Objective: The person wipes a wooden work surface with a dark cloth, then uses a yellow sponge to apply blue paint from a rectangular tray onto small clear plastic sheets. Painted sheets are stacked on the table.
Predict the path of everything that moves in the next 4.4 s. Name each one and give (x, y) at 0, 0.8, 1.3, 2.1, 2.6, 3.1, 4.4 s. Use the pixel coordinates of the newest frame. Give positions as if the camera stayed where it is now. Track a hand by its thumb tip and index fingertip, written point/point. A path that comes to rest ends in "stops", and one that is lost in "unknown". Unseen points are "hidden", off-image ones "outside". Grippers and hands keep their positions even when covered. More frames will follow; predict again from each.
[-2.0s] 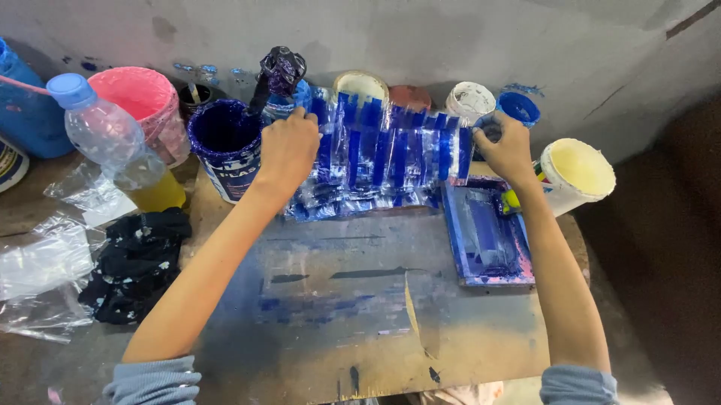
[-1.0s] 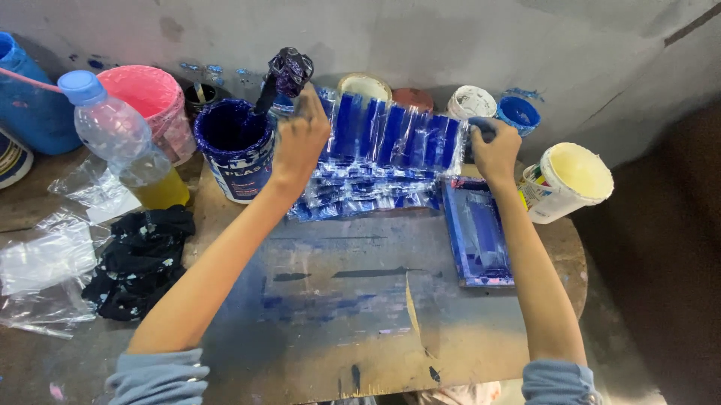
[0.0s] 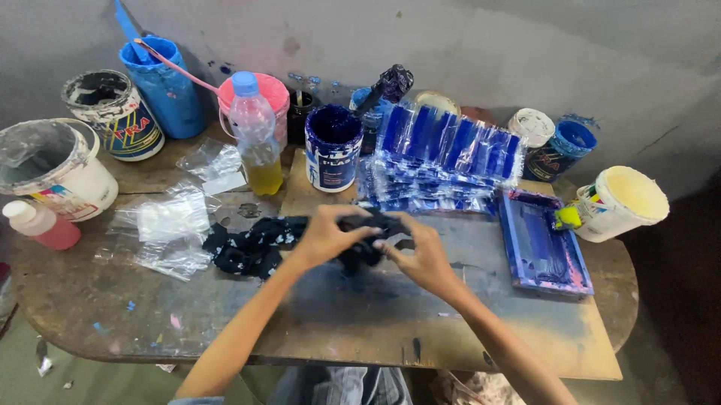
dark floral cloth: (321, 241) (340, 242) (334, 245) (346, 237) (359, 237) (331, 232) (331, 232)
plastic bottle of yellow liquid: (256, 136) (256, 136) (256, 136) (256, 136) (256, 136) (248, 127) (338, 199)
left hand: (379, 234)/(375, 217) (357, 236)/(358, 222) (377, 245)/(379, 232) (358, 210)/(370, 198) (284, 189)/(356, 175) (278, 158)/(225, 129) (328, 193)/(347, 185)
right hand: (372, 242)/(378, 214) (406, 225)/(404, 208) (388, 250)/(380, 242) (416, 229)/(402, 214) (399, 228)/(405, 225) (471, 206)/(411, 186) (409, 227)/(408, 198)

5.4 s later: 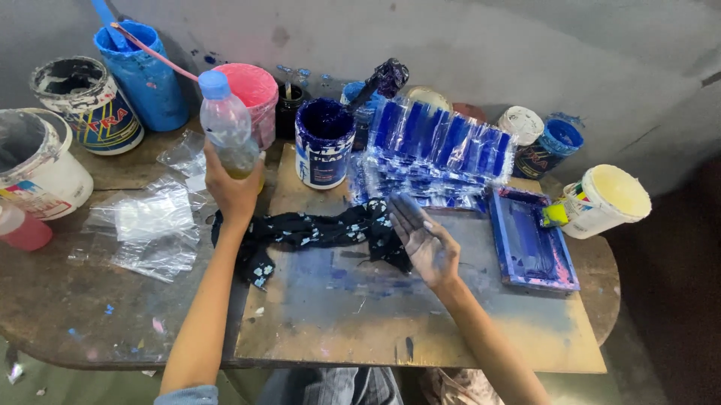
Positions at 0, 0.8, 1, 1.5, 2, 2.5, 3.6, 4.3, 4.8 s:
dark floral cloth: (321, 232) (333, 239) (340, 237) (340, 245) (342, 245) (337, 247) (342, 245) (335, 251) (333, 257)
left hand: (257, 157)/(212, 129) (356, 215)/(353, 212) (353, 203)/(358, 193) (335, 201)/(348, 213) (329, 200)/(351, 205) (318, 201)/(338, 210) (318, 202)/(349, 199) (328, 212)/(344, 214) (367, 241)/(383, 239)
right hand: (428, 229)/(404, 196) (371, 264)/(370, 257) (369, 267)/(376, 257) (347, 306)/(343, 298) (365, 277)/(378, 269) (378, 296)/(364, 309) (378, 251)/(371, 212) (369, 299)/(361, 271) (369, 244)/(382, 232)

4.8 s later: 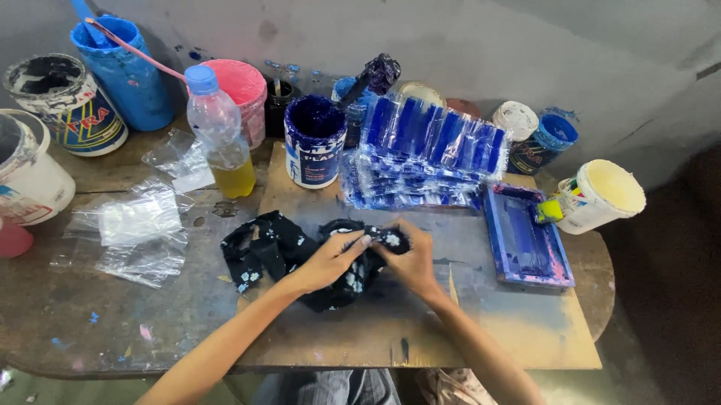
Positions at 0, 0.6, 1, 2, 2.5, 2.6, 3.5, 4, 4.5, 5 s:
dark floral cloth: (329, 256) (352, 239) (380, 247) (365, 258) (341, 332) (361, 267) (351, 332) (372, 269) (340, 234) (391, 261)
left hand: (364, 240)/(380, 238) (369, 256)/(377, 221) (361, 242)/(367, 236) (299, 179)/(289, 216) (274, 175)/(273, 210) (275, 174)/(263, 211) (301, 195)/(304, 203) (309, 188)/(286, 221) (305, 189)/(310, 170) (353, 223)/(362, 213)
right hand: (365, 243)/(379, 231) (440, 218)/(423, 204) (389, 228)/(408, 207) (342, 255)/(342, 222) (351, 322)/(336, 310) (378, 246)/(372, 228) (361, 365)/(322, 355) (354, 308)/(337, 263) (321, 223)/(308, 201) (406, 298)/(382, 267)

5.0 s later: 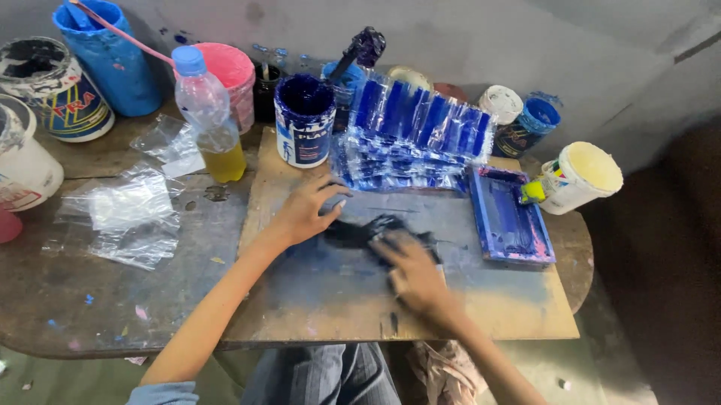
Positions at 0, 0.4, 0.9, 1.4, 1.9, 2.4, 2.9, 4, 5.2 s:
dark floral cloth: (381, 237) (403, 219) (419, 286) (503, 307) (445, 317) (447, 316) (493, 239) (505, 215) (544, 305)
blue rectangular paint tray: (510, 216) (510, 216) (510, 216) (510, 216) (513, 215) (525, 219) (449, 220) (407, 234) (406, 237)
yellow sponge: (533, 191) (533, 191) (533, 191) (533, 191) (533, 191) (553, 198) (492, 191) (439, 215) (439, 215)
left hand: (343, 201)/(352, 191) (327, 195)/(333, 182) (372, 221)/(380, 208) (496, 263)/(501, 228) (496, 262)/(501, 231) (493, 261)/(495, 249) (394, 289)/(405, 273) (362, 282)/(365, 272) (363, 284)/(366, 276)
right hand: (396, 272)/(372, 244) (387, 233)/(381, 208) (423, 323)/(411, 292) (505, 343)/(492, 306) (419, 349)/(402, 311) (427, 336)/(405, 303) (487, 246)/(480, 220) (521, 232)/(524, 214) (566, 310)/(562, 290)

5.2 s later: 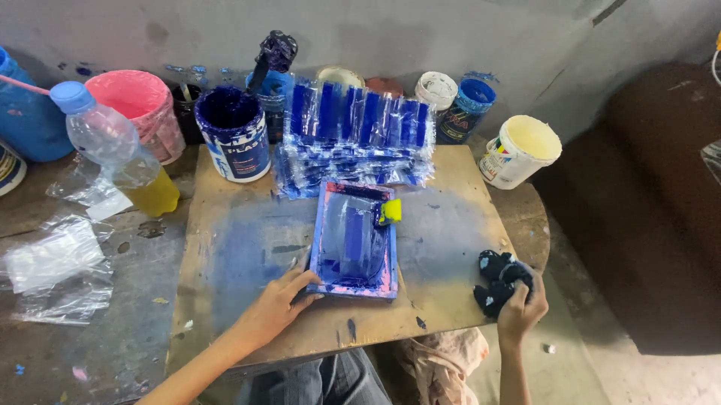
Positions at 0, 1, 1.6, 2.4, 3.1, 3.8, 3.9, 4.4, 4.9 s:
dark floral cloth: (501, 283) (444, 156) (482, 195) (503, 257) (318, 234) (355, 263) (429, 235) (469, 310) (429, 377)
blue rectangular paint tray: (356, 240) (360, 239) (358, 234) (344, 242) (146, 285) (99, 300) (143, 286) (410, 230) (475, 201)
yellow sponge: (391, 211) (391, 211) (391, 211) (382, 204) (183, 208) (137, 207) (184, 199) (454, 187) (498, 176)
left hand: (317, 297)/(319, 288) (323, 297)/(325, 289) (320, 296)/(323, 286) (303, 307)/(308, 291) (132, 396)/(117, 378) outside outside/(104, 397) (371, 306)/(374, 289) (449, 246)/(445, 237)
right hand: (522, 285)/(516, 266) (440, 169)/(433, 153) (488, 223)/(487, 209) (500, 257)/(504, 236) (288, 236)/(276, 222) (355, 288)/(358, 271) (440, 275)/(425, 243) (456, 344)/(453, 319) (433, 366)/(427, 356)

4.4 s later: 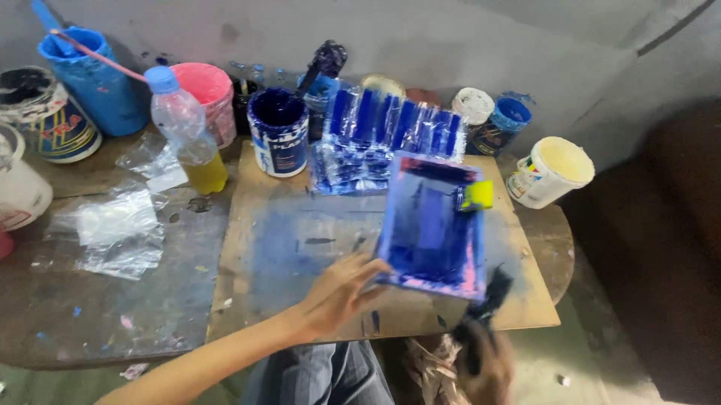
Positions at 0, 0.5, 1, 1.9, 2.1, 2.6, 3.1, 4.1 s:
dark floral cloth: (482, 315) (432, 380) (435, 387) (390, 243) (359, 241) (345, 231) (342, 231) (369, 235)
blue rectangular paint tray: (434, 225) (496, 212) (492, 198) (483, 201) stops
yellow sponge: (478, 195) (522, 192) (506, 177) stops
left hand: (389, 294)/(394, 278) (467, 253)/(465, 245) (472, 235)/(469, 220) (385, 247)/(387, 249) (367, 238)/(350, 253) (349, 231)/(329, 243) (346, 232)/(328, 241) (352, 258)/(372, 220)
right hand: (466, 347)/(465, 322) (440, 368)/(436, 358) (438, 374)/(434, 367) (379, 262)/(384, 218) (370, 254)/(348, 217) (349, 240)/(345, 217) (348, 241)/(343, 215) (383, 237)/(378, 220)

